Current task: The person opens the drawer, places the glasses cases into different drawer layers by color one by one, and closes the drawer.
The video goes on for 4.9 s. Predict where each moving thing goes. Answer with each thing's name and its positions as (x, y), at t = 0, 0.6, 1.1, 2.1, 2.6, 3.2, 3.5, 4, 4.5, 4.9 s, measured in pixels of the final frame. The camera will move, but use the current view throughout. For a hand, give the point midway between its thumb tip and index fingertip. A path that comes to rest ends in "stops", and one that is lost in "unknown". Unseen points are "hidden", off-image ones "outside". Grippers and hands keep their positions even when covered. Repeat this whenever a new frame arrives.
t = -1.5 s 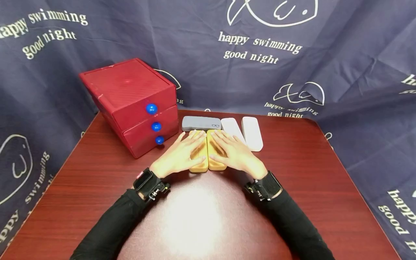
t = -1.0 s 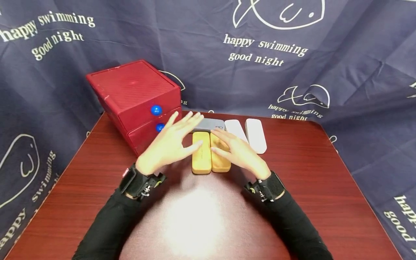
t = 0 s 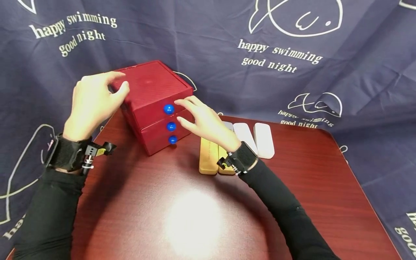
red drawer with blue knob: (163, 110) (163, 110) (162, 109) (162, 109) (162, 110) (162, 110) (164, 113) (169, 121) (172, 125) (174, 127)
left hand: (120, 77) (115, 92) (112, 87) (112, 90) stops
right hand: (173, 110) (163, 110) (162, 111) (162, 110) (162, 110) (162, 110) (166, 114) (177, 126) (185, 134) (191, 139)

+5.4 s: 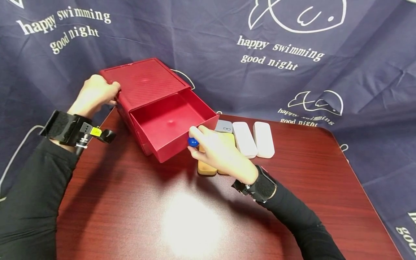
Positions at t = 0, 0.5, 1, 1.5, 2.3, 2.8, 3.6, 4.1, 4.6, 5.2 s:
white glasses case: (263, 139) (263, 139) (263, 139) (263, 139) (265, 139) (265, 139) (266, 138) (267, 138) (273, 138) (272, 127)
right hand: (189, 143) (198, 136) (247, 110) (259, 126) (262, 143) (263, 140) (264, 140) (267, 141) (271, 143) (268, 129)

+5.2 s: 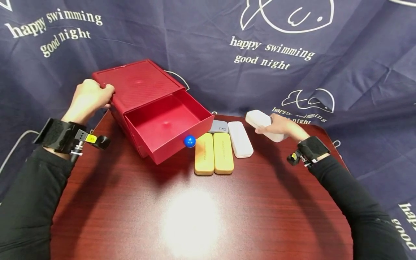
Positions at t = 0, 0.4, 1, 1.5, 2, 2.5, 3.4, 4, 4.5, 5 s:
white glasses case: (266, 126) (254, 96) (206, 84) (195, 97) (189, 106) (185, 107) (173, 111) (170, 114) (164, 118) (161, 119)
right hand: (262, 128) (250, 98) (204, 88) (193, 98) (187, 105) (190, 108) (175, 111) (173, 114) (168, 118) (169, 117)

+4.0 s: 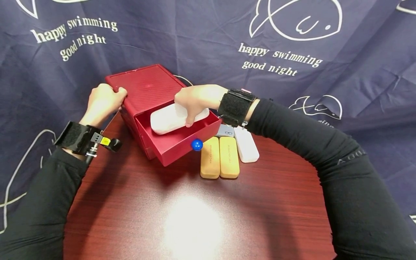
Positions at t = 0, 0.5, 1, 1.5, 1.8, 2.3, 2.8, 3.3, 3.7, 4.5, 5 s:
white glasses case: (179, 117) (174, 121) (171, 121) (169, 121) (166, 120) stops
right hand: (182, 117) (178, 120) (178, 120) (176, 119) (173, 118) (171, 111) (173, 113) (182, 114) (203, 108) (239, 108) (243, 127)

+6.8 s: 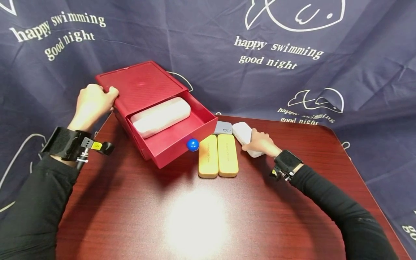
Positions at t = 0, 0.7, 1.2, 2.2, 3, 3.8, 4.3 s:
white glasses case: (248, 139) (251, 139) (253, 140) (254, 108) (216, 94) (205, 105) (201, 111)
right hand: (248, 142) (249, 140) (254, 144) (254, 112) (219, 95) (208, 105) (206, 109)

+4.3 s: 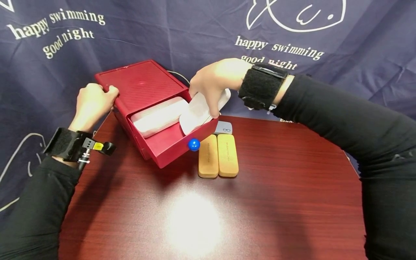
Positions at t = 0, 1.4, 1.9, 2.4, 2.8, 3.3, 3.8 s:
white glasses case: (204, 110) (182, 122) (178, 124) (178, 125) stops
right hand: (208, 109) (179, 118) (177, 121) stops

